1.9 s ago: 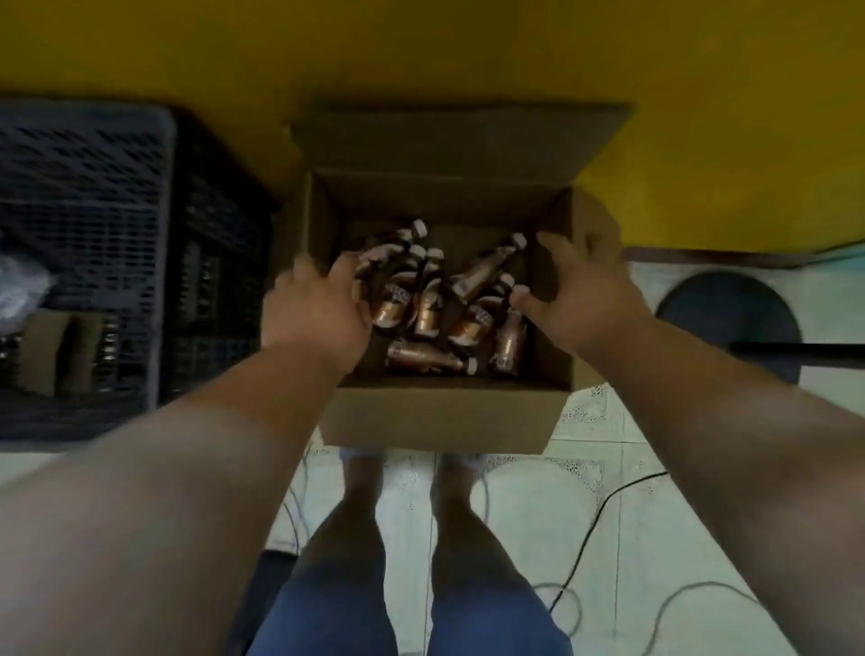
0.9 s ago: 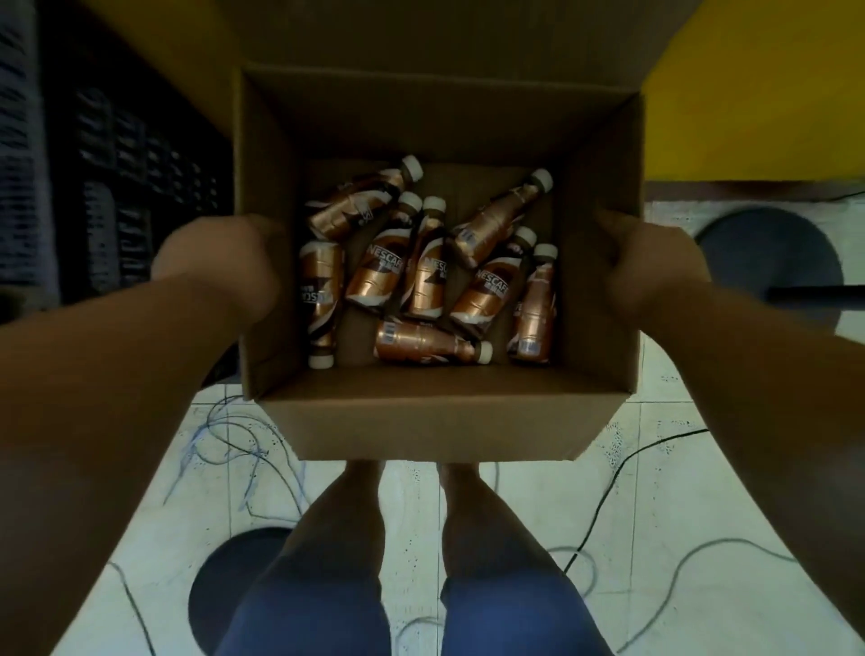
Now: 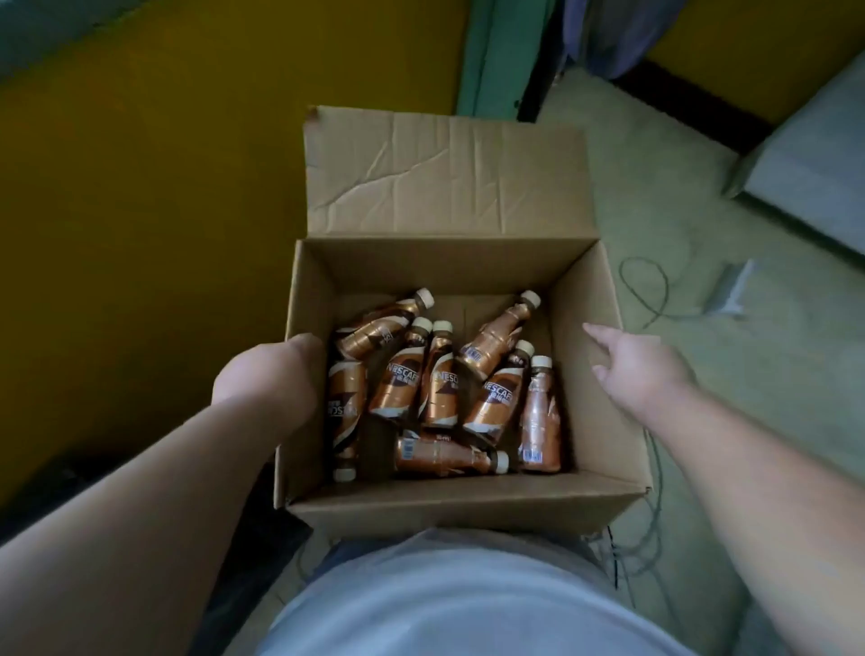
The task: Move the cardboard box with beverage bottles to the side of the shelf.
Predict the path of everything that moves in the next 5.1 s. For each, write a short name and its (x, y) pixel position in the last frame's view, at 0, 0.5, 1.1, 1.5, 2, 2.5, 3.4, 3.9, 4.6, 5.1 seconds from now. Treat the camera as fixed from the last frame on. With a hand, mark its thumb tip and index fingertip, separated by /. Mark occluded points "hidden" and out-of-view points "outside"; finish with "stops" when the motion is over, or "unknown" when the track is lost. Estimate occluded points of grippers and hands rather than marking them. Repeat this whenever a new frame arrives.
open cardboard box: (457, 368) (795, 385) outside outside outside outside outside outside outside outside
left hand: (292, 379)/(314, 333) (660, 289)/(682, 274) outside outside outside outside outside outside outside outside
right hand: (595, 364)/(585, 322) outside outside outside outside outside outside outside outside outside

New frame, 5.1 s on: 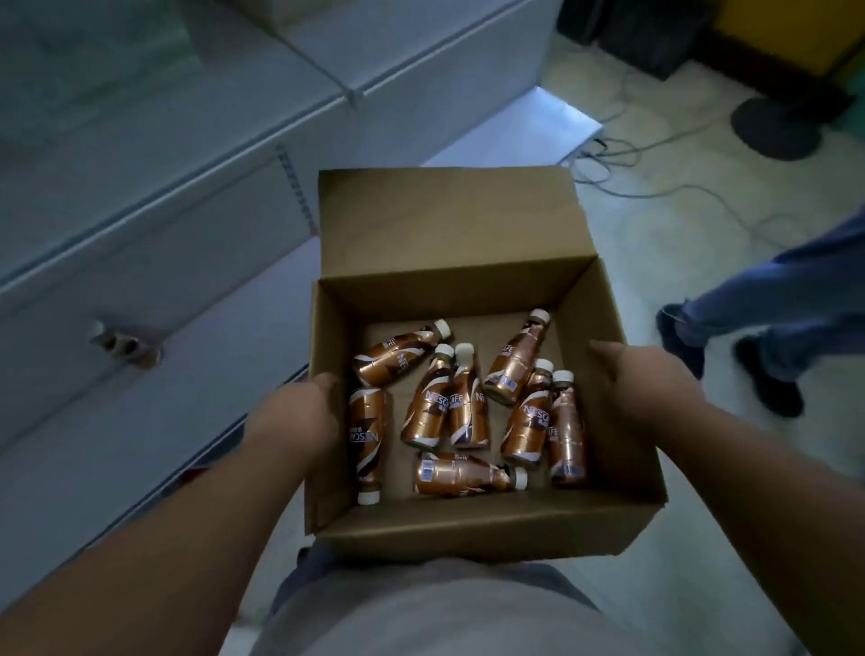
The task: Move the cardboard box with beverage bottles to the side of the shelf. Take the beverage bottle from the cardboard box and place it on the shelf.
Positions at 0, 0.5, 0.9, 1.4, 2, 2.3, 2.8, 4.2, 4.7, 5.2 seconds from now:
open cardboard box: (476, 392) (449, 439) (459, 484) (453, 490) stops
brown Nescafe bottle: (399, 354) (399, 354) (399, 354) (399, 354) (399, 354) (449, 457) (454, 467) (155, 394) (164, 347) (156, 342)
brown Nescafe bottle: (515, 358) (515, 358) (515, 358) (515, 358) (515, 358) (473, 493) (471, 484) (221, 371) (198, 341) (179, 320)
left hand: (324, 408)/(330, 375) (342, 400)/(352, 384) (395, 436)/(407, 423) (402, 446)/(413, 435) (431, 464)/(439, 449) (442, 453)/(452, 433) (452, 460)/(462, 440) (177, 374)/(170, 374) (175, 325)/(153, 322) (149, 316)/(141, 307)
right hand: (610, 377)/(594, 334) (556, 486)/(561, 449) (523, 532)/(533, 512) (502, 536)/(513, 520) (463, 501)/(476, 501) (480, 485)/(493, 487) (480, 469)/(490, 475) (185, 361)/(196, 353) (182, 326)/(193, 317) (174, 303)/(183, 291)

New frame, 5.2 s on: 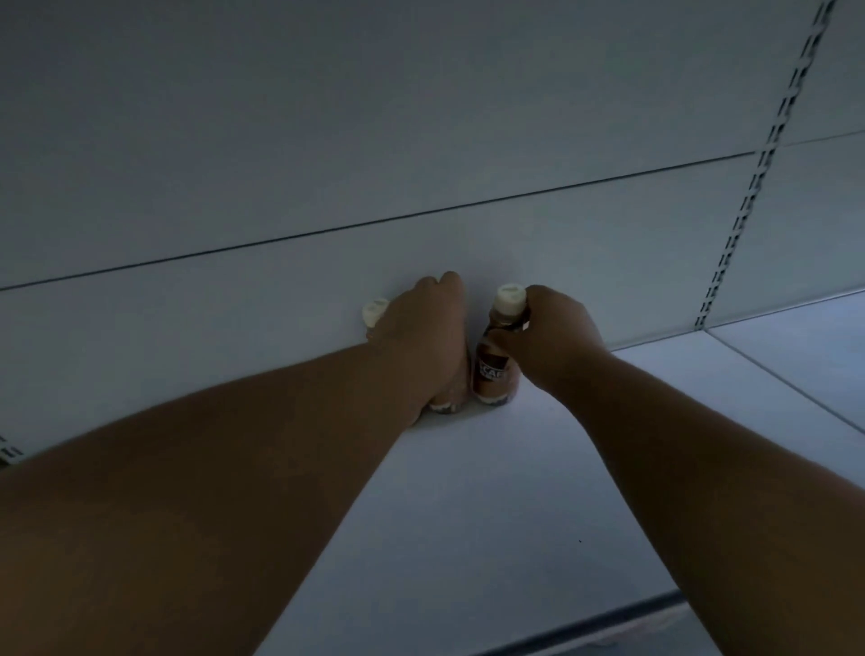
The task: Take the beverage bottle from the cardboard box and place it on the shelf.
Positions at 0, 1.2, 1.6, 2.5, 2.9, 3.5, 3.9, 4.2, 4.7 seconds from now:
brown Nescafe bottle: (447, 372) (432, 334) stops
brown Nescafe bottle: (499, 349) (489, 317) stops
brown Nescafe bottle: outside outside outside outside outside (417, 524) (512, 423) (548, 354) (536, 348)
brown Nescafe bottle: outside outside outside outside outside (551, 616) (594, 411) (605, 338) (584, 324)
left hand: (450, 330)/(451, 308) outside unknown
right hand: (492, 327)/(511, 314) outside unknown

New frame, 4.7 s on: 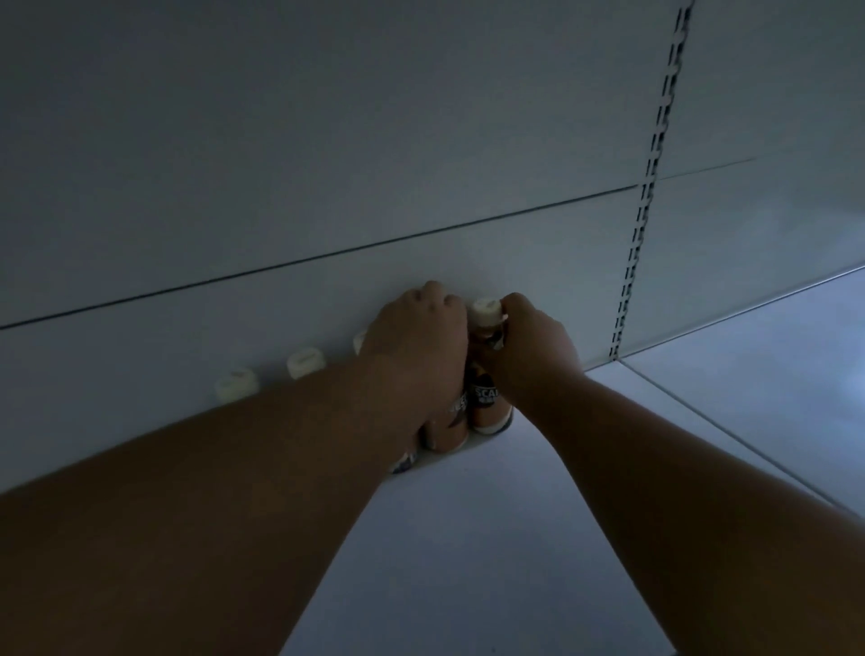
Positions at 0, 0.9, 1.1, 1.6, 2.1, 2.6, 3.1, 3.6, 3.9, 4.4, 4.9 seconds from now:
brown Nescafe bottle: (447, 399) (450, 375) stops
brown Nescafe bottle: (489, 372) (489, 354) stops
brown Nescafe bottle: outside outside outside outside outside outside hidden outside (428, 628) (541, 390) (534, 372)
brown Nescafe bottle: outside outside outside outside outside hidden hidden outside (593, 578) (621, 361) (584, 347)

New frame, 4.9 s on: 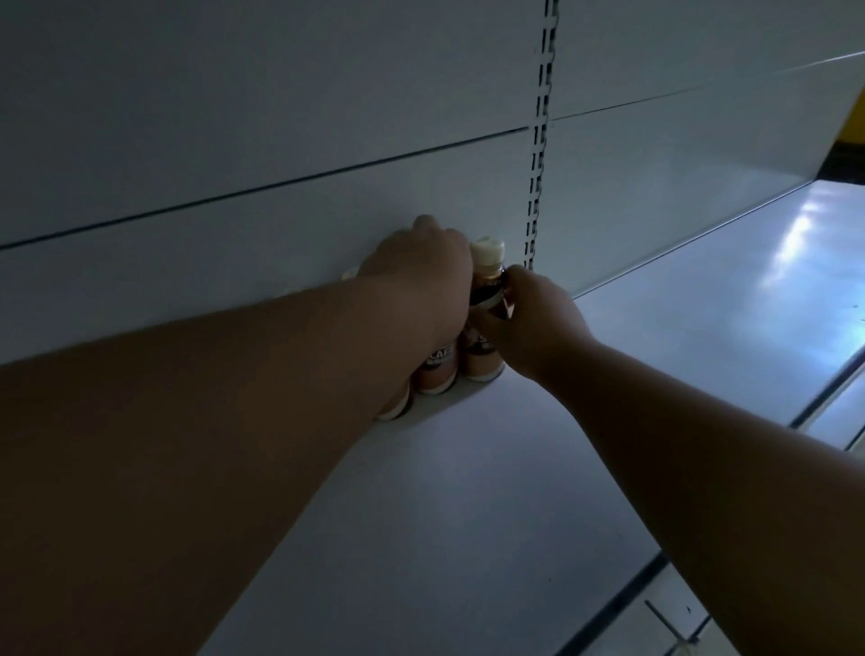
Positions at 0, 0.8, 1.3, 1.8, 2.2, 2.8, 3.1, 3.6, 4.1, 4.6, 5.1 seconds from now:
brown Nescafe bottle: (437, 345) (442, 313) stops
brown Nescafe bottle: outside outside outside outside outside outside outside hidden hidden (519, 491) (554, 314)
brown Nescafe bottle: hidden hidden hidden hidden hidden outside outside hidden hidden (703, 492) (620, 299)
left hand: (440, 282)/(443, 251) (408, 566)/(436, 445) unknown
right hand: (467, 309)/(490, 294) (548, 419)/(573, 311) unknown

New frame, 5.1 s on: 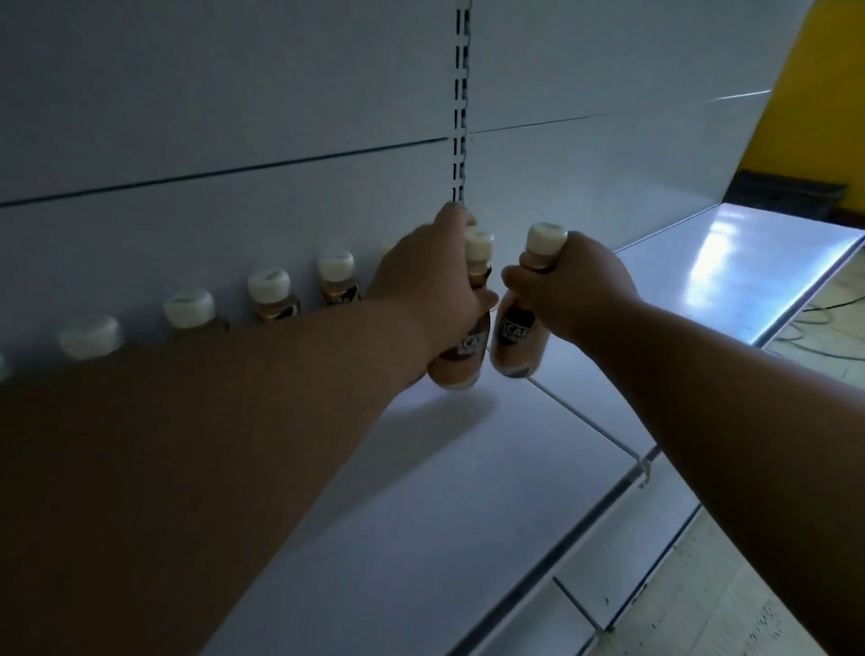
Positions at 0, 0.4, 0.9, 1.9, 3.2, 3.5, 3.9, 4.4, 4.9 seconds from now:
brown Nescafe bottle: (95, 345) (95, 345) (95, 345) (95, 345) (61, 464) (36, 469) (39, 471) (18, 472) (29, 506)
brown Nescafe bottle: (193, 317) (193, 317) (193, 317) (193, 317) (161, 421) (154, 424) (141, 427) (122, 430) (109, 446)
brown Nescafe bottle: (464, 318) (448, 313) (444, 308) (438, 257) stops
brown Nescafe bottle: (527, 304) (492, 288) (480, 279) (473, 253) stops
left hand: (497, 289)/(477, 230) (454, 256)/(464, 235) (442, 255)/(462, 212) outside (17, 379)/(0, 347) (3, 384)/outside (27, 383)/outside (16, 388)/outside (161, 320)/(150, 277)
right hand: (507, 274)/(528, 276) (481, 265)/(494, 261) (480, 254)/(496, 234) outside (55, 349)/(94, 314) (87, 341)/(86, 321) (79, 335)/(80, 313) (82, 335)/(83, 307) (224, 267)/(225, 245)

